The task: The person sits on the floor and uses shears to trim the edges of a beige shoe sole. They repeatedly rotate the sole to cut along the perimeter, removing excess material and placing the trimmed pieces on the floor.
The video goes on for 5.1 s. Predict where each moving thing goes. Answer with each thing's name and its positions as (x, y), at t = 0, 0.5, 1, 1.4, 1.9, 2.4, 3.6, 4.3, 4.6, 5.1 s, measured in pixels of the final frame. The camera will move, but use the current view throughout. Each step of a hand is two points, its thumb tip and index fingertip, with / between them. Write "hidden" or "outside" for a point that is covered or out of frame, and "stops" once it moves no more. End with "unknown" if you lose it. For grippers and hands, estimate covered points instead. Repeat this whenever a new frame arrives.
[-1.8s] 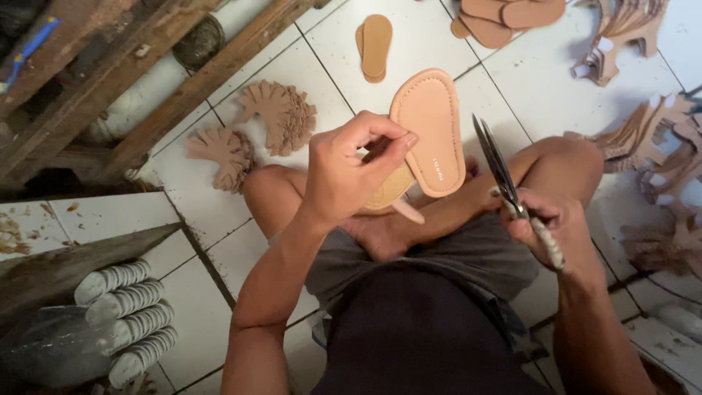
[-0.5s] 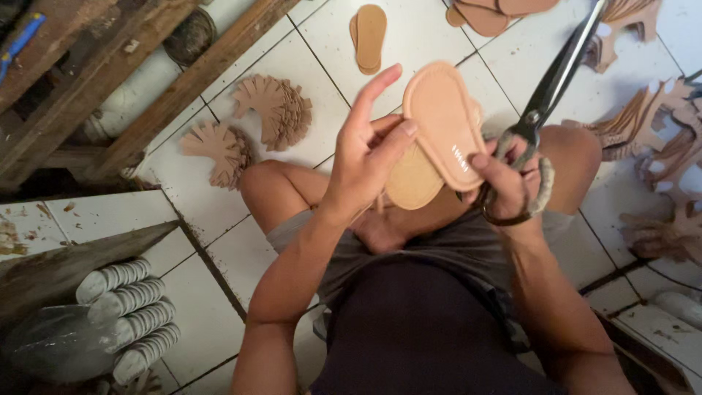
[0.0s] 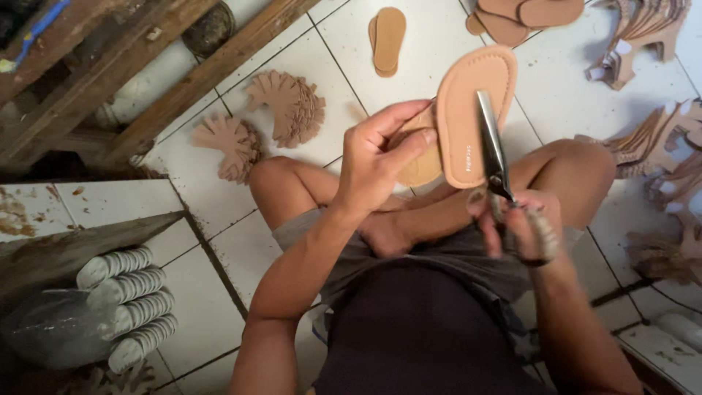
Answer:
large black shears with wrapped handles: (497, 182) (531, 168) (486, 205) (488, 208) (551, 174) (566, 154) (525, 146) (516, 147) (534, 146) (591, 150)
beige stitched shoe sole: (473, 114) (475, 144) (476, 131) (476, 140) (470, 150) (488, 143) (486, 153) (478, 153) (470, 152) (494, 159)
beige stitched shoe sole: (419, 154) (408, 208) (424, 181) (419, 188) (426, 162) (432, 139) (432, 156) (432, 158) (423, 157) (435, 110)
beige stitched shoe sole: hidden hidden (505, 169) (499, 176) (469, 173) (446, 171) (429, 201) (413, 223) (425, 216) (429, 200)
left hand: (431, 140)/(431, 108) (447, 156)/(451, 149) (432, 143)/(439, 128) (435, 150)/(442, 137) (430, 144)/(436, 135) (412, 142)/(411, 110) (444, 159)/(450, 158) (435, 164)/(447, 162) (444, 161)/(450, 154) (435, 155)/(441, 128)
right hand: (516, 200)/(476, 201) (478, 178)/(489, 179) (525, 231)/(468, 232) (512, 233)/(473, 231) (486, 195)/(495, 182) (504, 189)/(501, 179) (526, 173)/(512, 189) (513, 169)/(505, 190) (508, 172)/(495, 182) (537, 189)/(523, 185)

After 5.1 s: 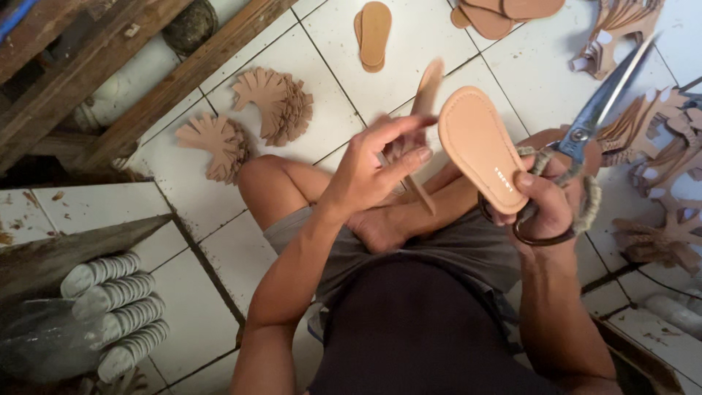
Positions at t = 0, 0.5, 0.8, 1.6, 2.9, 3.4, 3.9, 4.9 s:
large black shears with wrapped handles: (577, 137) (572, 131) (502, 178) (479, 192) (470, 224) (525, 166) (495, 196) (481, 179)
beige stitched shoe sole: (483, 149) (487, 162) (445, 179) (442, 180) (463, 142) (424, 123) (412, 109) (402, 114)
beige stitched shoe sole: (423, 101) (422, 178) (421, 223) (409, 228) (387, 226) (363, 221) (359, 233) (356, 231)
beige stitched shoe sole: (420, 192) (401, 213) (390, 226) hidden hidden hidden hidden hidden
left hand: (424, 147)/(430, 120) (432, 164)/(444, 158) (419, 158)/(431, 168) (414, 147)/(423, 161) (440, 169)/(449, 143) (413, 153)/(419, 144) (412, 147)/(411, 140) (404, 148)/(406, 145)
right hand: (526, 178)/(513, 174) (529, 183)/(508, 177) (483, 208)/(474, 192) (457, 227)/(479, 199) (481, 195)/(490, 183) (517, 195)/(497, 188) (509, 220)/(472, 212) (465, 214)/(498, 205)

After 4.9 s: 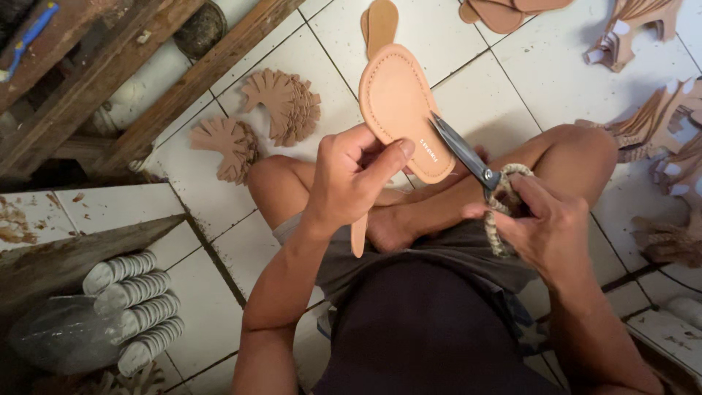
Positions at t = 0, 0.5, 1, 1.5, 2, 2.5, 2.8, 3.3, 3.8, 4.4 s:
large black shears with wrapped handles: (489, 177) (521, 164) (547, 112) (552, 118) (550, 130) (568, 132) (554, 140) (505, 160) (509, 162) (535, 122)
beige stitched shoe sole: (405, 113) (416, 135) (453, 130) (447, 137) (450, 169) (461, 159) (444, 154) (420, 162) (422, 162) (518, 130)
beige stitched shoe sole: (360, 230) (365, 223) (366, 234) (372, 220) (366, 208) (362, 222) (384, 247) (359, 246) (364, 236) (376, 226)
beige stitched shoe sole: hidden hidden hidden hidden (398, 205) (399, 118) hidden hidden hidden (419, 205)
left hand: (407, 146)/(409, 143) (402, 160)/(411, 154) (431, 173)/(442, 157) (426, 158)/(422, 128) (399, 160)/(410, 131) (408, 154)/(419, 134) (442, 172)/(440, 145) (420, 172)/(420, 166) (418, 166)/(417, 172) (430, 153)/(445, 133)
right hand: (473, 213)/(507, 203) (516, 198)/(493, 192) (506, 153)/(492, 154) (498, 157)/(490, 155) (505, 174)/(494, 170) (516, 169)/(507, 165) (497, 175)/(493, 171) (487, 192)/(532, 162) (492, 199)/(519, 174) (541, 159)/(534, 176)

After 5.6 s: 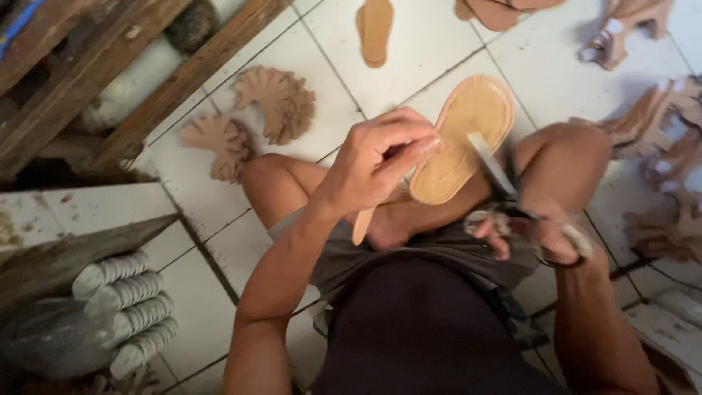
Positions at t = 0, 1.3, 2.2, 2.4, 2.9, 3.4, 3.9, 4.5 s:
large black shears with wrapped handles: (511, 203) (531, 170) (554, 128) (561, 123) (513, 131) (565, 136) (498, 150) (525, 167)
beige stitched shoe sole: (464, 138) (470, 136) (466, 145) (469, 146) (474, 163) (473, 160) (462, 173) (436, 190)
beige stitched shoe sole: (363, 223) (379, 230) (371, 198) (381, 211) (391, 214) hidden hidden hidden
left hand: (428, 147)/(433, 140) (424, 145)/(435, 138) (384, 115)/(398, 118) (434, 151)/(446, 146) (424, 153)/(431, 155) (429, 172)/(432, 161) (441, 170)/(451, 171) (425, 182)/(430, 188)
right hand: (552, 232)/(493, 240) (468, 192)/(471, 186) (491, 160)/(502, 149) (499, 164)/(500, 155) (502, 179)/(459, 165) (503, 172)/(500, 163) (484, 190)/(473, 173) (523, 202)/(503, 200)

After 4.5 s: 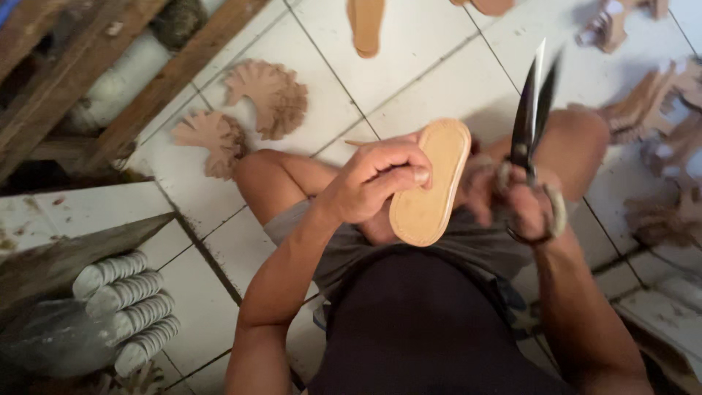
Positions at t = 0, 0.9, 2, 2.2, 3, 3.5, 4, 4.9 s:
large black shears with wrapped handles: (521, 156) (506, 153) (568, 84) (589, 107) (524, 128) (469, 134) (480, 148) (449, 123)
beige stitched shoe sole: (430, 182) (416, 159) (457, 130) (469, 93) (429, 110) (422, 137) (400, 131) (357, 32)
beige stitched shoe sole: hidden hidden hidden (389, 131) hidden hidden hidden (376, 126)
left hand: (419, 174)/(424, 180) (410, 160)/(416, 160) (388, 136)/(398, 139) (417, 157)/(417, 135) (406, 126)/(413, 120) (407, 130)/(417, 132) (401, 132)/(408, 134) (393, 141)/(363, 121)
right hand: (519, 192)/(500, 190) (487, 188)/(519, 169) (504, 116)/(505, 112) (505, 125)/(506, 104) (460, 150)/(475, 143) (445, 172)/(441, 175) (468, 189)/(442, 194) (433, 138)/(441, 139)

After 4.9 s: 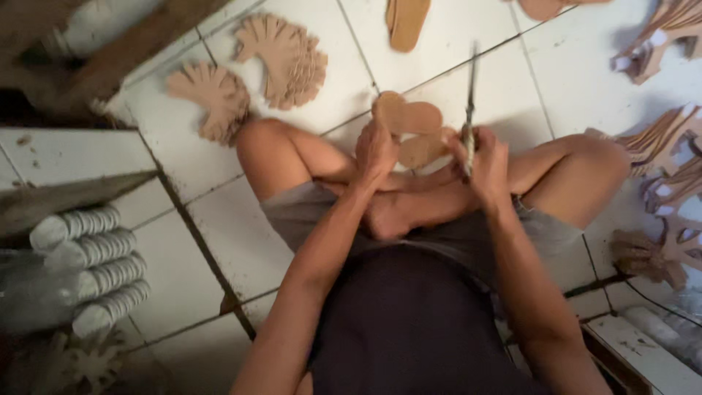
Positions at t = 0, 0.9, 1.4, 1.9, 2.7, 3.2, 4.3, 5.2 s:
large black shears with wrapped handles: (469, 126) (492, 139) (518, 120) (506, 160) (495, 203) (488, 209) (490, 208) (509, 201)
beige stitched shoe sole: (389, 113) (410, 165) (429, 143) (431, 128) (433, 89) (455, 73) (481, 123) (475, 135)
beige stitched shoe sole: (421, 150) (430, 181) (436, 204) (388, 42) (407, 10) (338, 60) hidden (399, 99)
beige shoe sole: (421, 117) (439, 116) (445, 84) (453, 44) (481, 79) hidden hidden (438, 86)
left hand: (405, 133)/(377, 105) (400, 169)/(398, 172) (433, 151)/(429, 95) (407, 119)/(414, 103) (404, 96)/(409, 66) (418, 105)/(414, 49) (439, 138)/(449, 87) (435, 144)/(448, 101)
right hand: (450, 138)/(457, 141) (464, 154)/(470, 141) (462, 164)/(467, 150) (514, 186)/(491, 188) (530, 233)/(470, 227) (531, 235)/(468, 236) (514, 236)/(468, 224) (517, 237)/(477, 219)

